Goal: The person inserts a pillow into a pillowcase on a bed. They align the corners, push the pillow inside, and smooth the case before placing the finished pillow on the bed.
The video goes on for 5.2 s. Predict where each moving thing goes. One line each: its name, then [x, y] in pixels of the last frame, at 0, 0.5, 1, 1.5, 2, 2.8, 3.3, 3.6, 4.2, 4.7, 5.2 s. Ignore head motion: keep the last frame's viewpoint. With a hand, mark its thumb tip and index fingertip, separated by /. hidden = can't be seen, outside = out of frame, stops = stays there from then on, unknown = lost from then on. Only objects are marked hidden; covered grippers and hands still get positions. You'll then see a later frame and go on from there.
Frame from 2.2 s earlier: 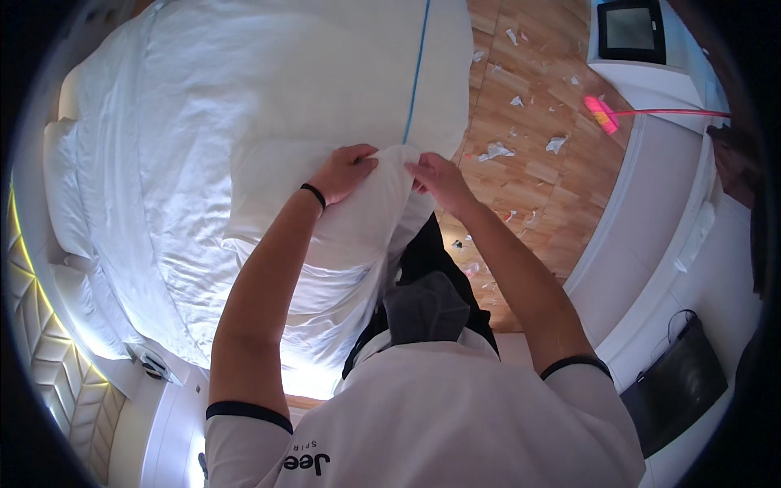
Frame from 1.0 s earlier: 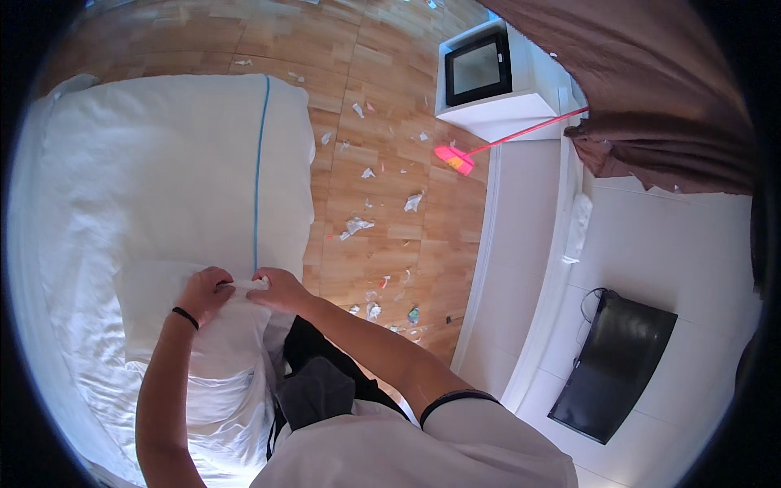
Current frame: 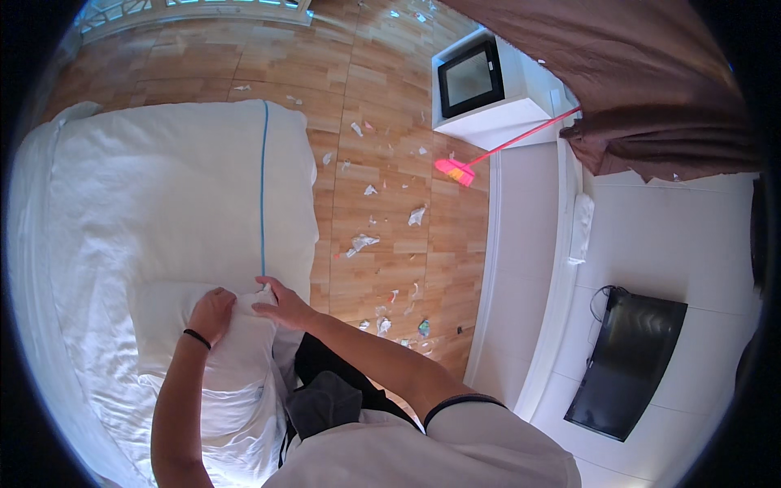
white pillow in white pillowcase: [220, 378] [222, 379] [225, 382] [220, 384] [220, 413] [242, 427] [231, 425] [221, 411] [224, 401] [223, 391] [251, 408]
left hand: [229, 302]/[232, 303] [222, 300]/[227, 296] [233, 309]/[241, 293] [176, 324]/[175, 315] [156, 378]/[155, 370] [210, 403]/[218, 409] [195, 408]/[177, 397] [164, 377]/[151, 365] [180, 386]/[184, 380] [206, 412]/[196, 410] [266, 436]/[251, 430]
right hand: [253, 306]/[258, 290] [258, 308]/[265, 293] [256, 297]/[261, 288] [257, 290]/[257, 276] [244, 380]/[237, 379] [263, 418]/[260, 410] [200, 352]/[211, 340] [231, 368]/[219, 353] [221, 350]/[210, 334] [189, 320]/[167, 288] [202, 341]/[193, 346]

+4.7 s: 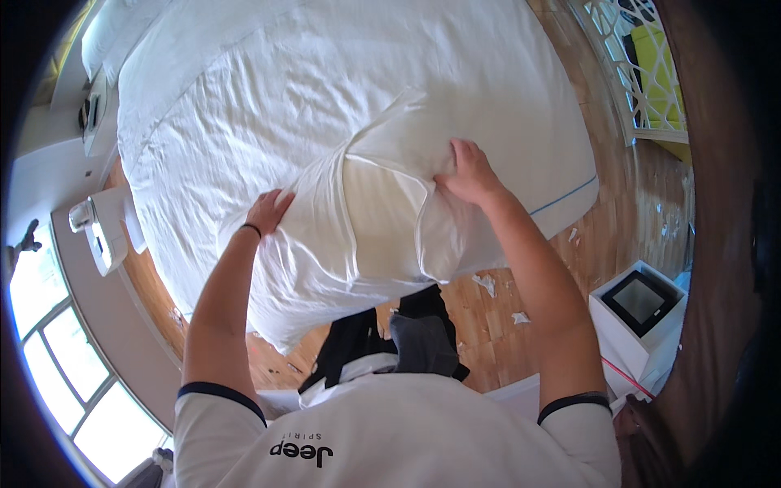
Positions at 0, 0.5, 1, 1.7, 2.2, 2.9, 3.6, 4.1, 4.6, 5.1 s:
white pillow in white pillowcase: [348, 220] [346, 256] [273, 201] [351, 208] [341, 201] [350, 207] [504, 338] [607, 322] [659, 209] [656, 103]
left hand: [295, 201]/[286, 186] [315, 279]/[306, 258] [240, 269]/[238, 255] [305, 216]/[276, 194] [281, 199]/[259, 184] [339, 254]/[341, 241] [451, 387]/[463, 390] [583, 370]/[588, 372] [662, 264]/[667, 263] [687, 151]/[688, 149]
right hand: [436, 171]/[452, 138] [405, 185]/[388, 175] [480, 170]/[459, 124] [416, 188]/[439, 147] [364, 191]/[380, 144] [319, 186]/[344, 157] [537, 318]/[551, 297] [637, 319]/[635, 305] [692, 199]/[685, 201] [669, 73]/[662, 78]

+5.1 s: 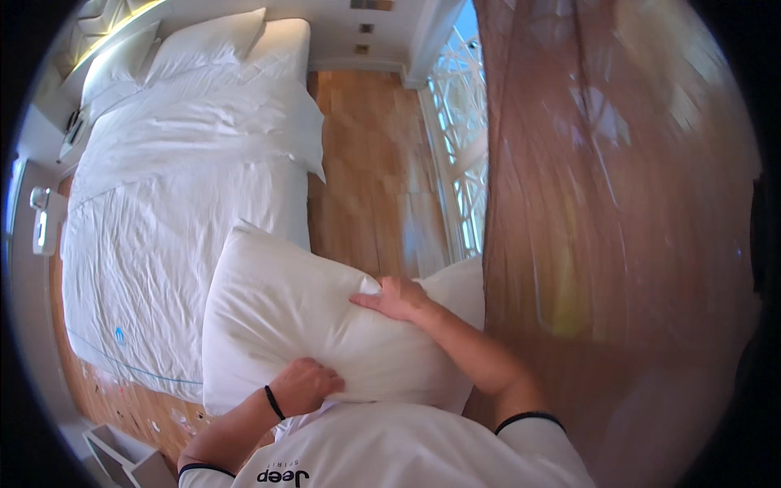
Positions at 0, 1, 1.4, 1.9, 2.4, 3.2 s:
white pillow in white pillowcase: [336, 332] [334, 83] [310, 42] [253, 20] [195, 2] [214, 9]
left hand: [325, 392]/[336, 390] [360, 101]/[361, 102] [334, 48]/[335, 45] [273, 24]/[274, 20] [204, 25]/[198, 22] [316, 43]/[315, 47]
right hand: [355, 301]/[383, 298] [384, 54]/[400, 65] [327, 18]/[340, 25] [261, 8]/[270, 11] outside [296, 46]/[293, 55]

